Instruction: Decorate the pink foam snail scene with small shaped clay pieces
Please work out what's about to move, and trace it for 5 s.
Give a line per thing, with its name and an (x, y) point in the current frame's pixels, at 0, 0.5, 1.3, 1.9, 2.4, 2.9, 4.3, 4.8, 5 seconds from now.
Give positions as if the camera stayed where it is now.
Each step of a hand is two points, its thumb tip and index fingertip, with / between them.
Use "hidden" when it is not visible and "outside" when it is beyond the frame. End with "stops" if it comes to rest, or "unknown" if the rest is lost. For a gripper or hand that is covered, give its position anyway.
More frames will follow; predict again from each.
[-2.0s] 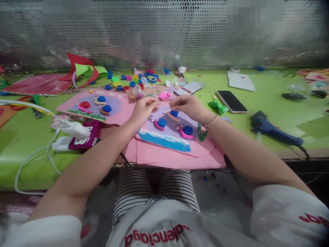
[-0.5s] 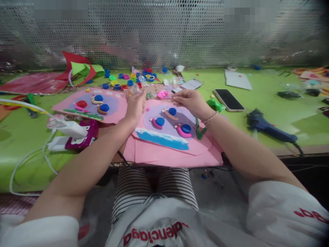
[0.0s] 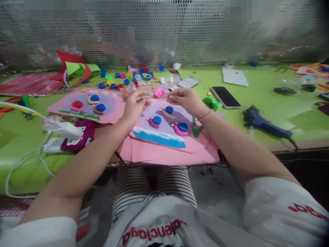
left hand: (145, 100)/(147, 93) (146, 88)/(145, 106) (146, 88)/(146, 105) (147, 89)/(146, 106) (144, 87)/(145, 101) stops
right hand: (169, 99)/(168, 96) (168, 101)/(167, 98) (179, 106)/(174, 104) (186, 111)/(181, 114) (201, 127)/(194, 129) (202, 146)/(197, 133) (206, 150)/(200, 132) (194, 153)/(192, 134) (207, 155)/(198, 133)

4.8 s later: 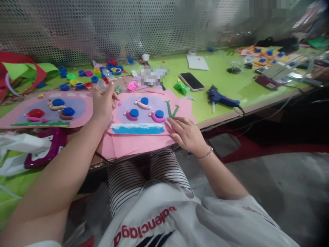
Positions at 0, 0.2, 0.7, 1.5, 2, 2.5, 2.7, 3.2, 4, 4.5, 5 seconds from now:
pink clay sculpting tool: (155, 92) (155, 92) (155, 92) (155, 92) (155, 92) (155, 92) (155, 92) (155, 92) (155, 92) (152, 92) (149, 84)
left hand: (114, 80)/(117, 98) (113, 80)/(116, 98) (114, 80)/(116, 99) (115, 81)/(118, 99) (114, 82)/(117, 99) (113, 84)/(118, 99) (112, 83)/(118, 99) (113, 84)/(117, 99) (112, 86)/(116, 97) (120, 96)/(117, 88) (117, 86)/(118, 93)
right hand: (171, 134)/(168, 119) (181, 133)/(172, 117) (181, 132)/(172, 119) (181, 131)/(172, 119) (183, 130)/(173, 120) (179, 128)/(172, 120) (176, 129)/(171, 120) (175, 129)/(170, 120) (152, 87)/(150, 90) (151, 94)/(152, 93) (156, 88)/(155, 88)

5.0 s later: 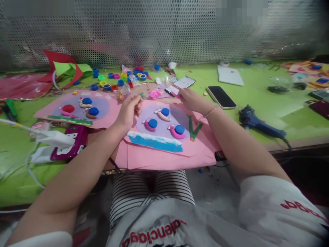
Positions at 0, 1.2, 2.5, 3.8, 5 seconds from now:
pink clay sculpting tool: (172, 93) (173, 109) (176, 111) (180, 93) (166, 120)
small orange clay piece: hidden hidden hidden (139, 104) (157, 114)
left hand: (141, 95)/(141, 102) (144, 98)/(146, 103) (144, 99)/(146, 105) (147, 105)/(148, 98) (162, 118)/(163, 117)
right hand: (179, 99)/(177, 99) (176, 114)/(181, 112) (181, 116)/(186, 114) (182, 96)/(178, 97) (163, 116)/(160, 119)

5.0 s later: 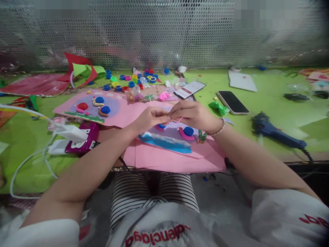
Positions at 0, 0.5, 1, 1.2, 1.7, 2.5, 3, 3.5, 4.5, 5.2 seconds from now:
pink clay sculpting tool: (176, 122) (176, 120) (181, 123) (180, 123) (176, 125) (184, 108) (220, 141) (210, 147) (209, 160) (208, 156)
left hand: (172, 119)/(173, 119) (171, 120)/(171, 120) (172, 121)/(171, 122) (173, 120)/(170, 123) (175, 116)/(170, 125) (161, 103)/(158, 110) (165, 109)/(162, 114) (167, 113)/(163, 119) (167, 113)/(163, 120) (168, 116)/(164, 122)
right hand: (174, 117)/(171, 120) (173, 117)/(168, 118) (177, 118)/(172, 120) (175, 120)/(171, 118) (173, 120)/(175, 118) (182, 103)/(174, 108) (211, 139)/(208, 138) (205, 144)/(200, 142) (210, 154)/(199, 143) (208, 153)/(197, 142)

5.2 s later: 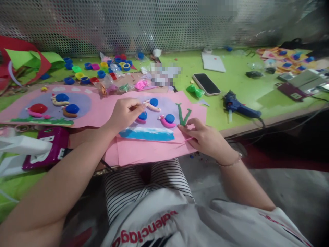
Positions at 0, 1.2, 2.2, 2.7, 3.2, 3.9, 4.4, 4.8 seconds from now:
pink clay sculpting tool: (189, 139) (190, 142) (174, 110) (166, 93) (153, 89) (162, 91) (169, 92) (169, 92)
small orange clay piece: hidden hidden hidden (128, 100) (130, 100) (139, 103) (183, 127) (182, 127)
left hand: (146, 106)/(143, 113) (144, 104)/(141, 112) (138, 95)/(138, 106) (139, 101)/(132, 106) (140, 102)/(140, 88) (149, 108)/(152, 86) (126, 85)/(131, 86) (129, 86)/(135, 88)

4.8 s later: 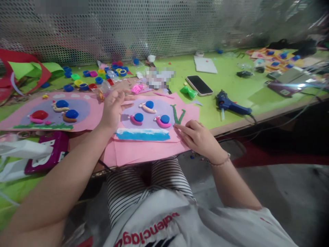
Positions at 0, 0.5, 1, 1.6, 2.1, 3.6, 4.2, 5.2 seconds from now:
small orange clay piece: (176, 126) (176, 127) (176, 126) (176, 127) (178, 127) (178, 125) (177, 136) (179, 117)
left hand: (124, 90)/(130, 92) (123, 90)/(129, 94) (123, 90)/(129, 95) (121, 89)/(127, 95) (125, 93)/(131, 99) (186, 132)/(179, 139) (187, 138)/(182, 145) (187, 161)/(184, 163)
right hand: (182, 134)/(175, 125) (182, 136)/(177, 127) (181, 136)/(175, 126) (181, 136)/(176, 127) (184, 136)/(178, 129) (184, 136)/(178, 133) (186, 141)/(180, 139) (179, 126)/(177, 116)

